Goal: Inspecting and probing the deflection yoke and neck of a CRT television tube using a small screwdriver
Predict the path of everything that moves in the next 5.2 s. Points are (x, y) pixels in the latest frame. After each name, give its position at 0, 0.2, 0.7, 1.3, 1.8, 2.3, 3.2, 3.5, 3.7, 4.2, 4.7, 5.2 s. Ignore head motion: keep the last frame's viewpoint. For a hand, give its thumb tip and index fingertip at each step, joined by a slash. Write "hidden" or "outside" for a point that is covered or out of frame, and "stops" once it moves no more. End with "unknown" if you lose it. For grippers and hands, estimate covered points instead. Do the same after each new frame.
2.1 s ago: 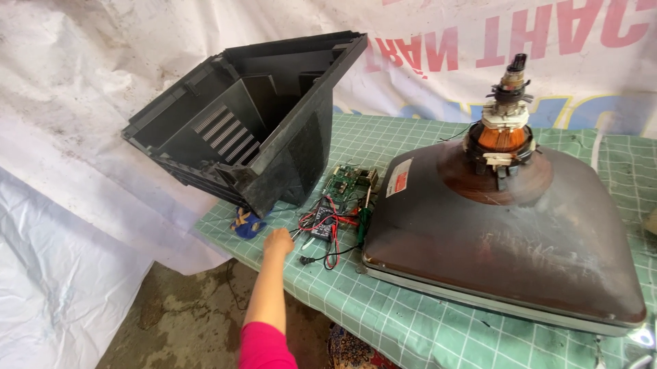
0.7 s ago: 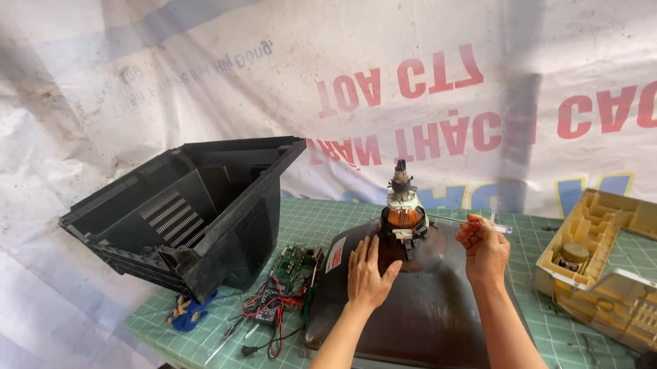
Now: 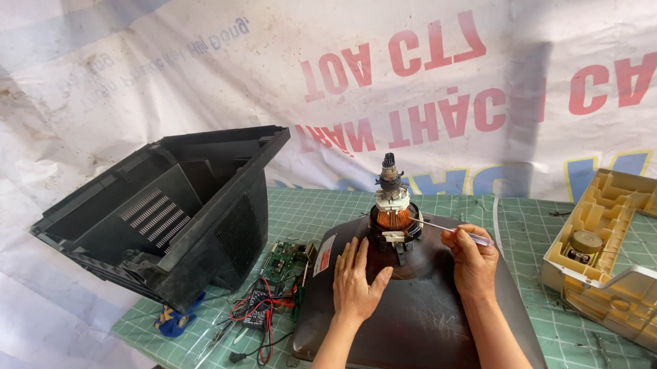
small clear-handled screwdriver: (455, 232) (453, 233) (454, 233) (454, 233) (454, 234) (455, 234) (449, 243) (449, 243) (449, 243) (448, 243) (448, 242) (460, 237)
right hand: (461, 232)/(461, 230) (459, 235)/(458, 232) (459, 235)/(459, 232) (458, 236)/(458, 231) (458, 236)/(459, 231) (459, 236)/(459, 231) (457, 247)/(450, 243) (458, 247)/(451, 243) (458, 247)/(450, 243) (458, 246)/(449, 242) (458, 245)/(450, 242) (465, 247)/(462, 237)

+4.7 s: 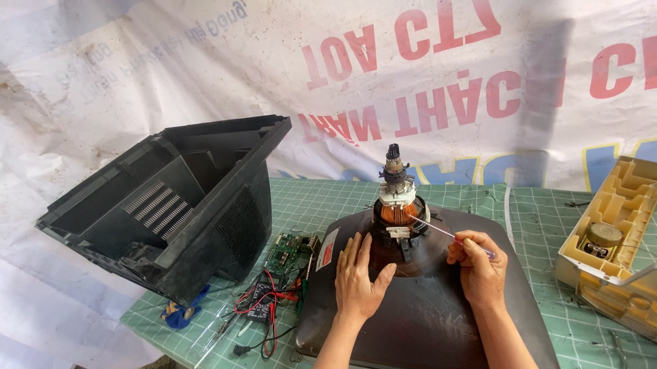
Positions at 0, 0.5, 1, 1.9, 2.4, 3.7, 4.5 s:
small clear-handled screwdriver: (456, 238) (468, 232) (461, 231) (466, 225) stops
right hand: (466, 241)/(458, 237) (474, 243)/(471, 232) (470, 237)/(465, 226) (477, 225)/(470, 222) stops

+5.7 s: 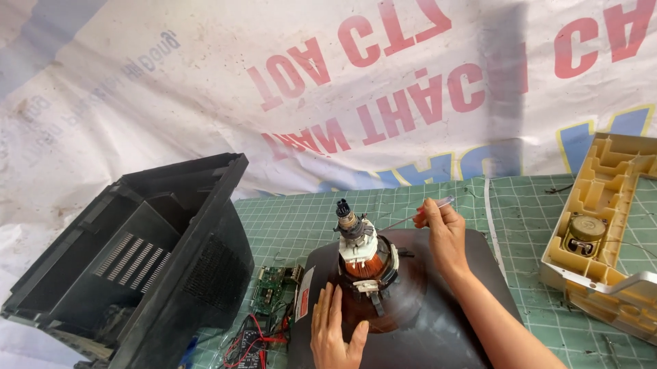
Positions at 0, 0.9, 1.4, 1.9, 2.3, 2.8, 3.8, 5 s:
small clear-handled screwdriver: (419, 214) (415, 215) (415, 214) (418, 216) (396, 302) (351, 322) (318, 327) (322, 329)
left hand: (363, 318)/(338, 287) (362, 319)/(336, 286) (362, 320)/(336, 287) (359, 320)/(336, 286) (353, 324)/(332, 288) (347, 328)/(329, 292) stops
right hand: (429, 202)/(418, 214) (424, 203)/(415, 217) (423, 203)/(416, 217) (427, 203)/(419, 214) (398, 311)/(400, 301) (342, 325)/(345, 317) (316, 335)/(312, 321) (319, 335)/(316, 322)

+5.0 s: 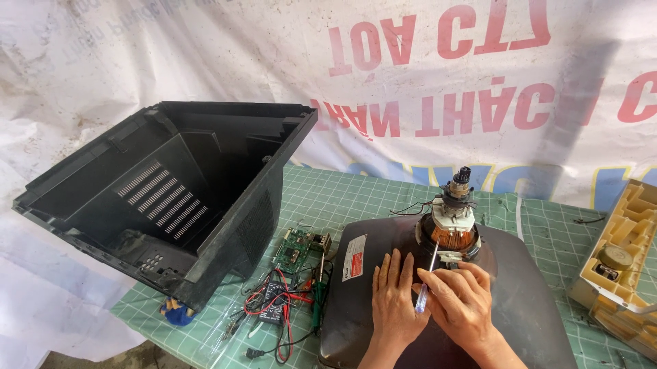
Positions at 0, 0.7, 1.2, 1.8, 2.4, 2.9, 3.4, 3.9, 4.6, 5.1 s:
small clear-handled screwdriver: (428, 279) (437, 285) (438, 283) (437, 282) (437, 284) (428, 279) (430, 279) (434, 279) (516, 266) (517, 256)
right hand: (422, 285)/(423, 271) (434, 288)/(429, 278) (432, 287)/(431, 277) (431, 286)/(431, 277) (438, 288)/(431, 278) (428, 287)/(421, 275) (428, 281)/(425, 273) (429, 282)/(428, 272) (520, 272)/(519, 260) (520, 261)/(518, 252)

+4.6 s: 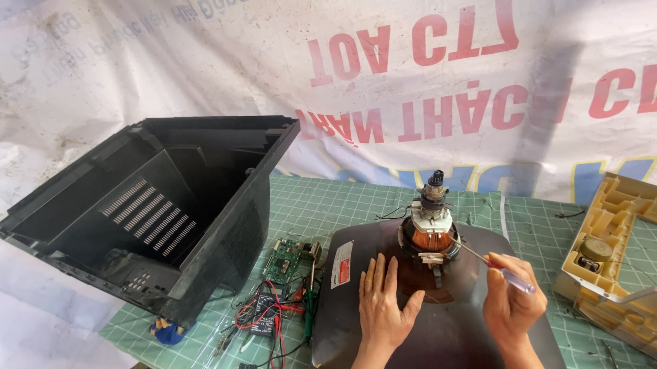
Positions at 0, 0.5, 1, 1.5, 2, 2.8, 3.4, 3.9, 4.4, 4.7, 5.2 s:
small clear-handled screwdriver: (491, 264) (491, 255) (494, 248) (494, 249) (501, 255) (494, 266) (494, 267) (492, 272) (486, 271) stops
right hand: (495, 270)/(494, 258) (494, 259)/(493, 250) (499, 251)/(496, 247) (499, 251)/(495, 248) (508, 261)/(504, 253) (501, 273)/(497, 263) (501, 274)/(495, 266) (497, 278)/(493, 273) (490, 277)/(488, 272) (489, 279)/(484, 274) (487, 281)/(482, 275)

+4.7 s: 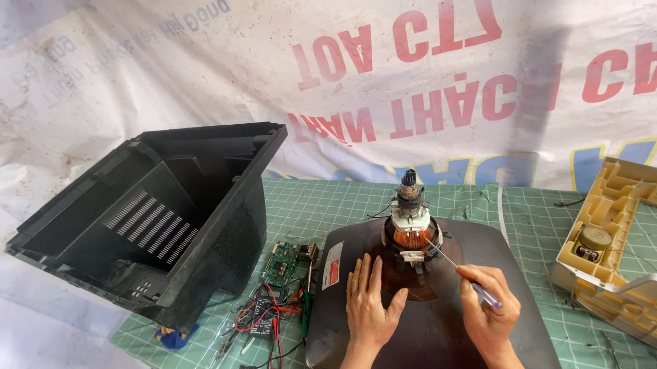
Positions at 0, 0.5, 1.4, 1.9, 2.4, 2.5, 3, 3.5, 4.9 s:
small clear-handled screwdriver: (461, 270) (460, 270) (502, 232) (464, 199) (460, 201) stops
right hand: (467, 276)/(461, 272) (465, 278)/(459, 273) (517, 225)/(502, 225) (481, 189)/(467, 194) (473, 191)/(458, 198) stops

